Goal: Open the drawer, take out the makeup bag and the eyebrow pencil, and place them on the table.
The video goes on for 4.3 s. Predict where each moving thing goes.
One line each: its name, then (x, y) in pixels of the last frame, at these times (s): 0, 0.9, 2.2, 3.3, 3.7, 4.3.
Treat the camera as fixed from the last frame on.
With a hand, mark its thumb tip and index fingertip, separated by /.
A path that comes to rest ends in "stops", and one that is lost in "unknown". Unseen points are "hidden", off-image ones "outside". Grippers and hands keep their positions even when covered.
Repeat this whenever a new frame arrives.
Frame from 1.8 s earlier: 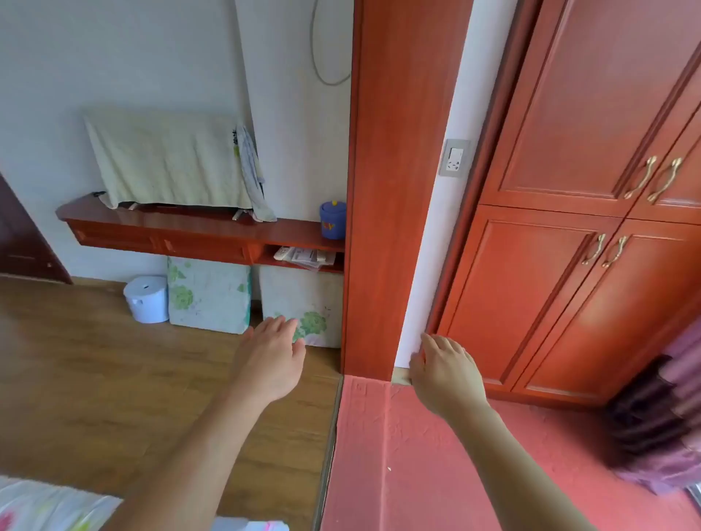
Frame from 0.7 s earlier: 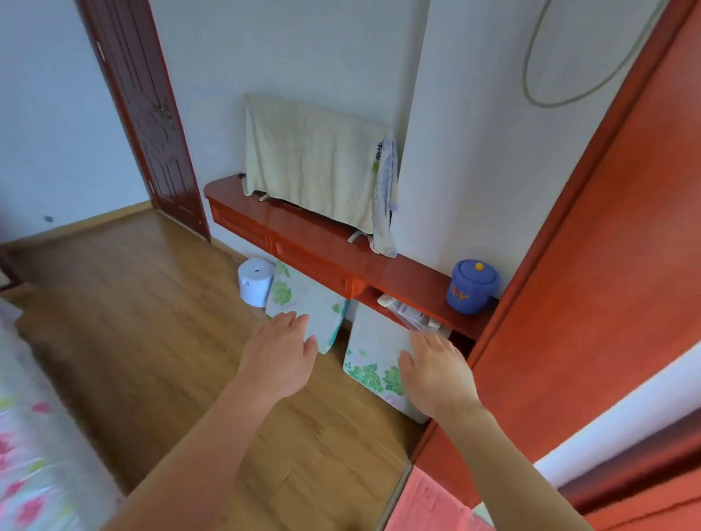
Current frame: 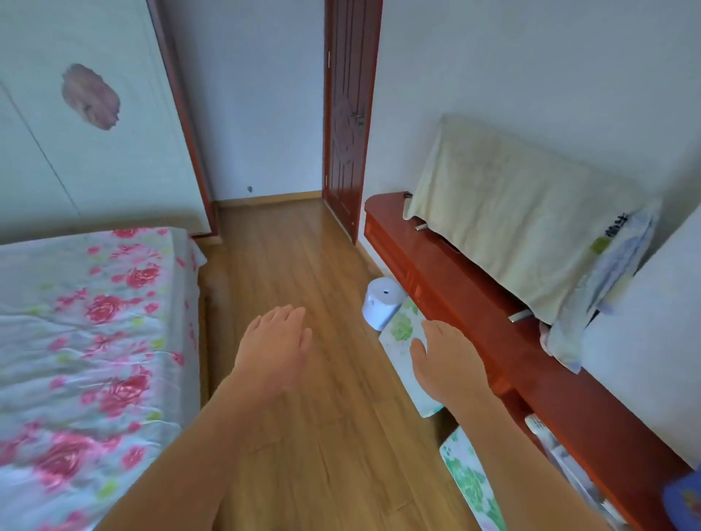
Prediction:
left hand: (307, 323)/(304, 304) (265, 188)/(262, 182) (372, 174)/(378, 173) (375, 236)/(369, 246) (376, 245)/(375, 242) (371, 244)/(370, 247)
right hand: (418, 335)/(422, 335) (324, 198)/(328, 200) (395, 198)/(406, 201) (385, 250)/(395, 275) (389, 259)/(394, 270) (382, 261)/(386, 268)

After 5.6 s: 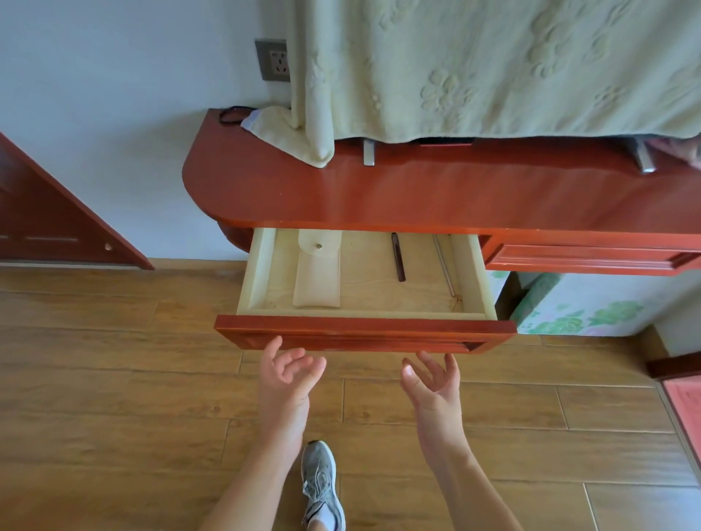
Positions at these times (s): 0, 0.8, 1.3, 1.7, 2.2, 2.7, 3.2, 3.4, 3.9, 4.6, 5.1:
cream makeup pouch with snap: (318, 267) (318, 267) (318, 267) (318, 267) (322, 268) (324, 268) (324, 269) (324, 268) (323, 268) (308, 220) (318, 173)
thick dark eyebrow pencil: (398, 256) (398, 256) (398, 256) (398, 256) (398, 256) (407, 251) (402, 254) (400, 252) (398, 257) (397, 218) (406, 182)
left hand: (328, 360)/(284, 336) (311, 326)/(303, 317) (321, 291)/(310, 282) (319, 270)/(284, 260) (326, 275)/(312, 272) (322, 273)/(315, 274) (321, 272)/(315, 271) (323, 271)/(314, 271) (323, 274)/(317, 276) (305, 229)/(305, 229) (314, 182)/(313, 178)
right hand: (397, 367)/(447, 346) (403, 329)/(424, 305) (393, 304)/(408, 290) (379, 260)/(396, 253) (336, 279)/(347, 284) (399, 259)/(409, 257) (405, 262)/(408, 272) (402, 260)/(404, 269) (402, 268)/(407, 279) (398, 227)/(399, 235) (402, 169)/(406, 180)

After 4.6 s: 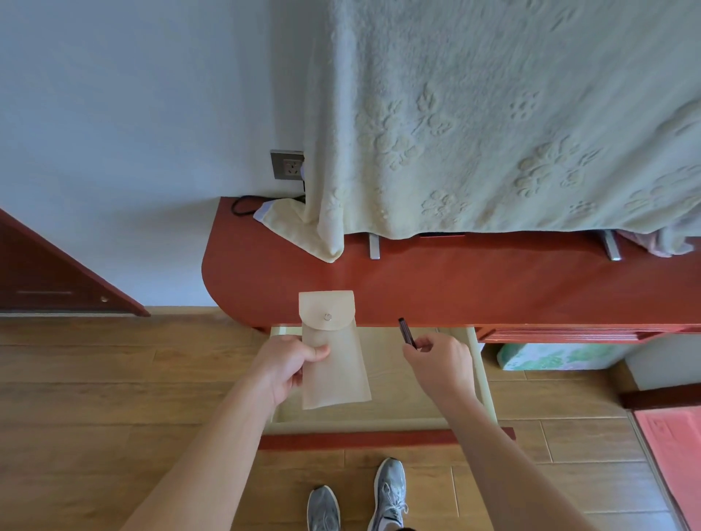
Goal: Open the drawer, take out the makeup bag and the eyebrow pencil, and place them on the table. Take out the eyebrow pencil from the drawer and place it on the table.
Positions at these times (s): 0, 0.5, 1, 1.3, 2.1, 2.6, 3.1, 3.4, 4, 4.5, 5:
cream makeup pouch with snap: (333, 349) (337, 296) (344, 281) stops
thick dark eyebrow pencil: (409, 338) (414, 300) (411, 284) stops
thin silver eyebrow pencil: (445, 346) (445, 346) (445, 346) (445, 346) (445, 346) (445, 346) (445, 346) (432, 351) (432, 354) (444, 343) (434, 283)
left hand: (330, 355)/(327, 349) (334, 302)/(331, 295) (339, 286)/(338, 285) (337, 283)/(335, 287) (359, 289)/(340, 264) (398, 408)/(390, 360) (388, 442)/(384, 413) stops
right hand: (410, 347)/(412, 356) (412, 291)/(415, 300) (409, 274)/(416, 289) (407, 272)/(415, 286) (410, 279)/(419, 285) (432, 349)/(451, 345) (431, 361)/(444, 360) (441, 368)/(441, 368) (437, 372)/(433, 372) (446, 370)/(444, 370) (439, 301)/(434, 307)

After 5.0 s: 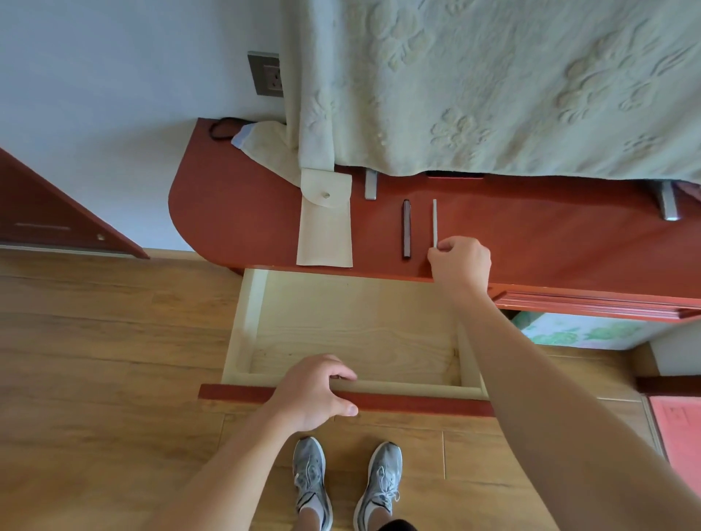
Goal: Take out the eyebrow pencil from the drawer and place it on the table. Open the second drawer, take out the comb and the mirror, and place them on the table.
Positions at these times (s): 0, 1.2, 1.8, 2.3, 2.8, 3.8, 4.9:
red-fronted wooden drawer: (356, 340) (357, 339) (357, 333) (361, 317) (361, 304) (359, 289) (360, 291)
left hand: (360, 407)/(359, 375) (346, 409)/(342, 388) (312, 386)/(310, 355) (318, 338)/(269, 251) (313, 302)/(279, 248) (280, 275)/(278, 252) (425, 194)/(404, 150)
right hand: (439, 252)/(433, 260) (416, 413)/(423, 386) (419, 394)/(421, 371) (415, 343)/(461, 265) (419, 307)/(450, 260) (432, 287)/(447, 264) (545, 246)/(575, 207)

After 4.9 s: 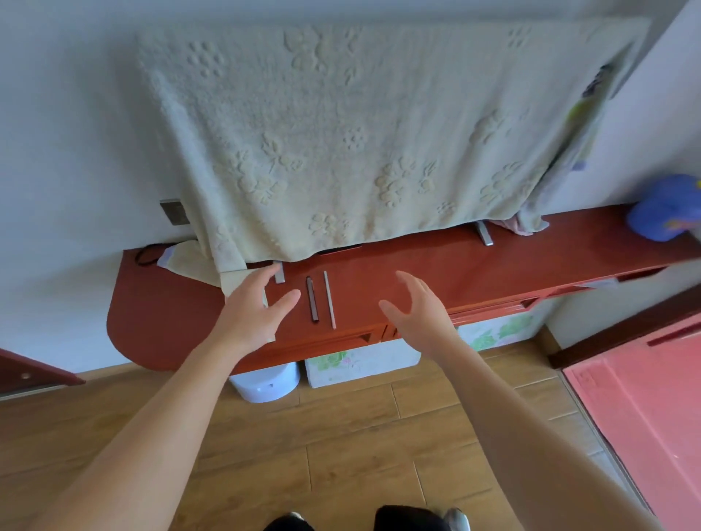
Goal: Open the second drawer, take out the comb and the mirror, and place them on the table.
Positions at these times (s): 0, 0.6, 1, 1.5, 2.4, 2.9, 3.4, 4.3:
red-fronted wooden drawer: (476, 314) (476, 314) (476, 314) (476, 314) (476, 314) (472, 317) (478, 333) (492, 359)
left hand: (297, 287)/(282, 259) (517, 265)/(483, 229) (531, 228)/(509, 210) (524, 264)/(501, 251) (457, 323)/(425, 332) (450, 321)/(437, 330) (474, 365)/(453, 364) (503, 423)/(458, 425)
right hand: (383, 297)/(398, 267) (575, 270)/(577, 239) (588, 236)/(579, 220) (569, 258)/(554, 247) (495, 316)/(498, 316) (491, 312)/(493, 311) (510, 356)/(518, 354) (547, 417)/(551, 400)

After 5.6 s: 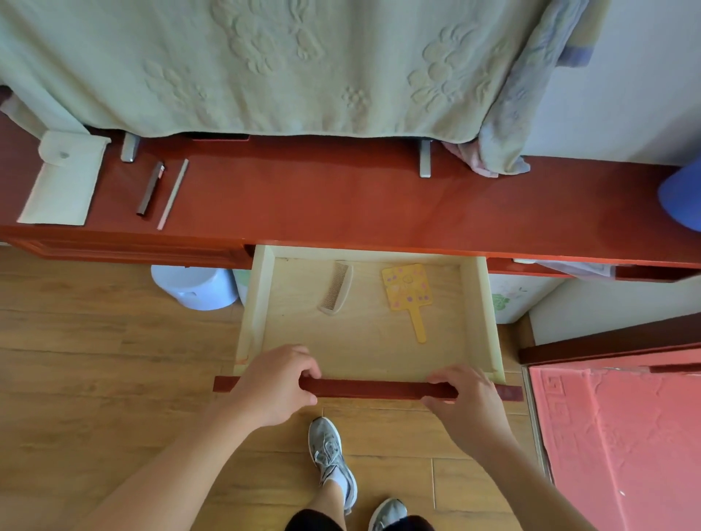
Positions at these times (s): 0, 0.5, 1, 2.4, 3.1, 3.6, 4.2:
small cream comb: (335, 287) (335, 287) (342, 281) (385, 240) (391, 204) (394, 198) (393, 208)
yellow hand mirror: (407, 293) (407, 293) (408, 289) (447, 250) (447, 191) (446, 190) (446, 208)
left hand: (320, 393)/(322, 373) (342, 339)/(337, 315) (348, 291)/(329, 282) (382, 252)/(381, 245) (389, 209)/(376, 198) (394, 209)/(376, 187) (351, 338)/(340, 299)
right hand: (423, 401)/(425, 383) (424, 359)/(428, 341) (410, 312)/(422, 313) (450, 294)/(465, 303) (443, 232)/(457, 236) (437, 222)/(453, 226) (402, 354)/(412, 329)

